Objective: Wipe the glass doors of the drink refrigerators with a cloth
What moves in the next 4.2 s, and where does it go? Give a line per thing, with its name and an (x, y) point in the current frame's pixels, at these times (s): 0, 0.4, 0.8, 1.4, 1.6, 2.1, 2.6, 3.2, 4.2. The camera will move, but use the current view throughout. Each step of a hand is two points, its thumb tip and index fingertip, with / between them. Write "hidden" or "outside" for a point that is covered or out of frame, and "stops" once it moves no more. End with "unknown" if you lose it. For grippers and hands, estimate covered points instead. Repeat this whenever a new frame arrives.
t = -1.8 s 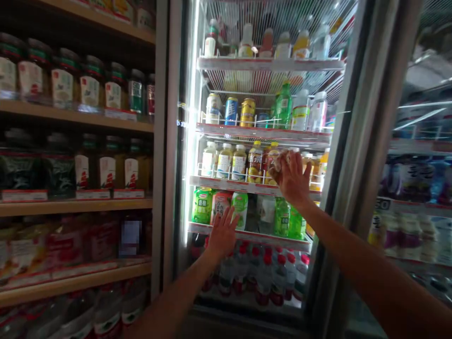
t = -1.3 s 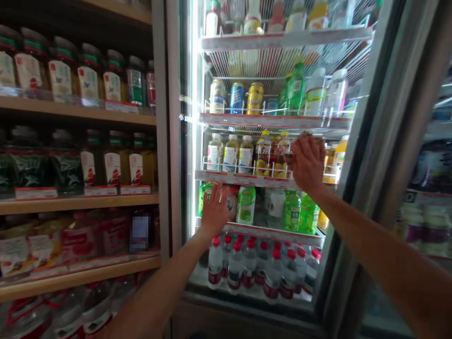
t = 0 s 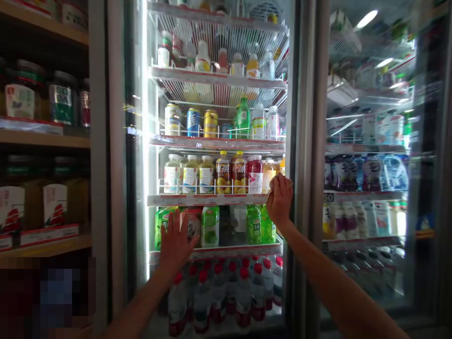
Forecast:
patterned beige cleaning cloth: (278, 186) (282, 195) (285, 209) (256, 218) (281, 210) (276, 202) (264, 204) (255, 204) (273, 173)
right hand: (269, 196)/(271, 181) (275, 202)/(280, 187) (276, 211)/(281, 196) (255, 226)/(251, 210) (272, 215)/(274, 199) (269, 210)/(270, 195) (261, 211)/(259, 196) (254, 206)/(246, 195) (269, 182)/(264, 169)

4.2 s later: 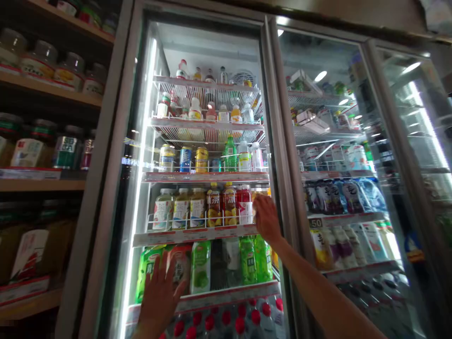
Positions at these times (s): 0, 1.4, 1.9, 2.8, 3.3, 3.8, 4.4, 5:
patterned beige cleaning cloth: (259, 204) (234, 210) (214, 207) (185, 194) (198, 189) (166, 199) (195, 219) (204, 219)
left hand: (181, 277)/(173, 255) (237, 220)/(242, 209) (215, 214)/(217, 201) (204, 198)/(204, 184) (215, 195)/(215, 182) (188, 203)/(186, 188) (197, 223)/(199, 212) (205, 228)/(209, 215)
right hand: (257, 213)/(251, 201) (258, 216)/(259, 201) (259, 216)/(259, 201) (259, 216)/(262, 201) stops

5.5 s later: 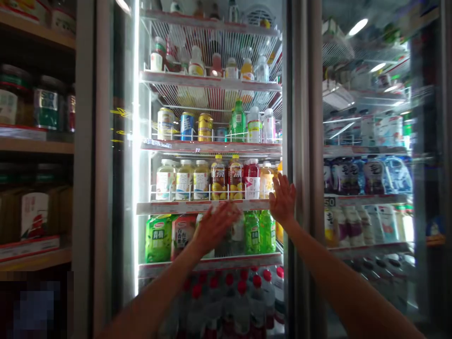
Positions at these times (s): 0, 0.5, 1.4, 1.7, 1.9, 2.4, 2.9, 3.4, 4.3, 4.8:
patterned beige cleaning cloth: (226, 215) (177, 215) (206, 223) (180, 220) (205, 222) (195, 206) (196, 176) (175, 174) (145, 188) (141, 198)
left hand: (222, 222)/(234, 212) (186, 222)/(188, 208) (203, 234)/(209, 221) (190, 229)/(189, 215) (203, 231)/(208, 217) (203, 213)/(207, 199) (216, 193)/(218, 179) (190, 184)/(186, 169) (164, 193)/(159, 179) (164, 203)/(158, 189)

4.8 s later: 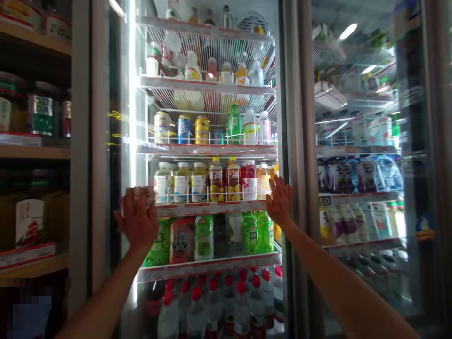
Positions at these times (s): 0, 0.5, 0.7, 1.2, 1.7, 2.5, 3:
patterned beige cleaning cloth: (141, 201) (177, 214) (165, 212) (162, 215) (130, 206) (211, 181) (211, 175)
left hand: (164, 205)/(158, 191) (184, 222)/(186, 210) (181, 219)/(177, 205) (178, 223)/(175, 208) (156, 207)/(145, 194) (215, 192)/(221, 180) (222, 189)/(224, 176)

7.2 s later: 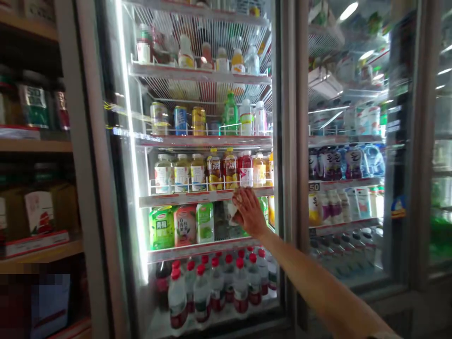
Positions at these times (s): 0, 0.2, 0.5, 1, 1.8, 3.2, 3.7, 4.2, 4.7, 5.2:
patterned beige cleaning cloth: (239, 202) (262, 181) (248, 195) (265, 179) (274, 182) (227, 190) (248, 204) (267, 211) (254, 216) (228, 225)
right hand: (243, 207)/(238, 195) (253, 192)/(253, 179) (247, 199)/(239, 190) (256, 192)/(254, 179) (269, 194)/(268, 180) (226, 205)/(220, 194) (245, 211)/(240, 200) (265, 212)/(261, 200) (253, 220)/(247, 210) (228, 232)/(219, 224)

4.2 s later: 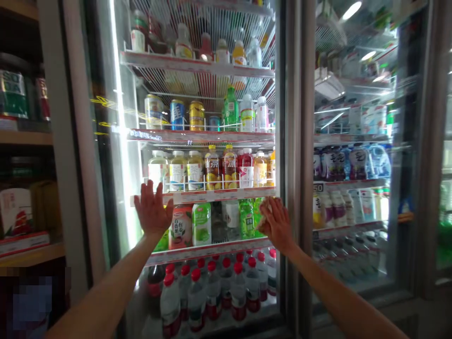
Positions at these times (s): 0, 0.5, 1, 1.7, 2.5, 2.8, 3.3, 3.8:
patterned beige cleaning cloth: (268, 213) (254, 218) (225, 227) (211, 200) (250, 201) (269, 229) (243, 220) (182, 224)
left hand: (172, 200)/(160, 183) (172, 200)/(160, 183) (172, 209)/(162, 192) (167, 232)/(164, 215) (166, 244)/(164, 225) (169, 245)/(163, 225) (162, 252)/(163, 232) (126, 269)/(133, 247)
right hand: (265, 214)/(261, 201) (252, 222)/(246, 212) (225, 234)/(216, 226) (207, 221)/(201, 208) (248, 213)/(242, 199) (268, 228)/(263, 214) (239, 226)/(234, 212) (182, 236)/(170, 228)

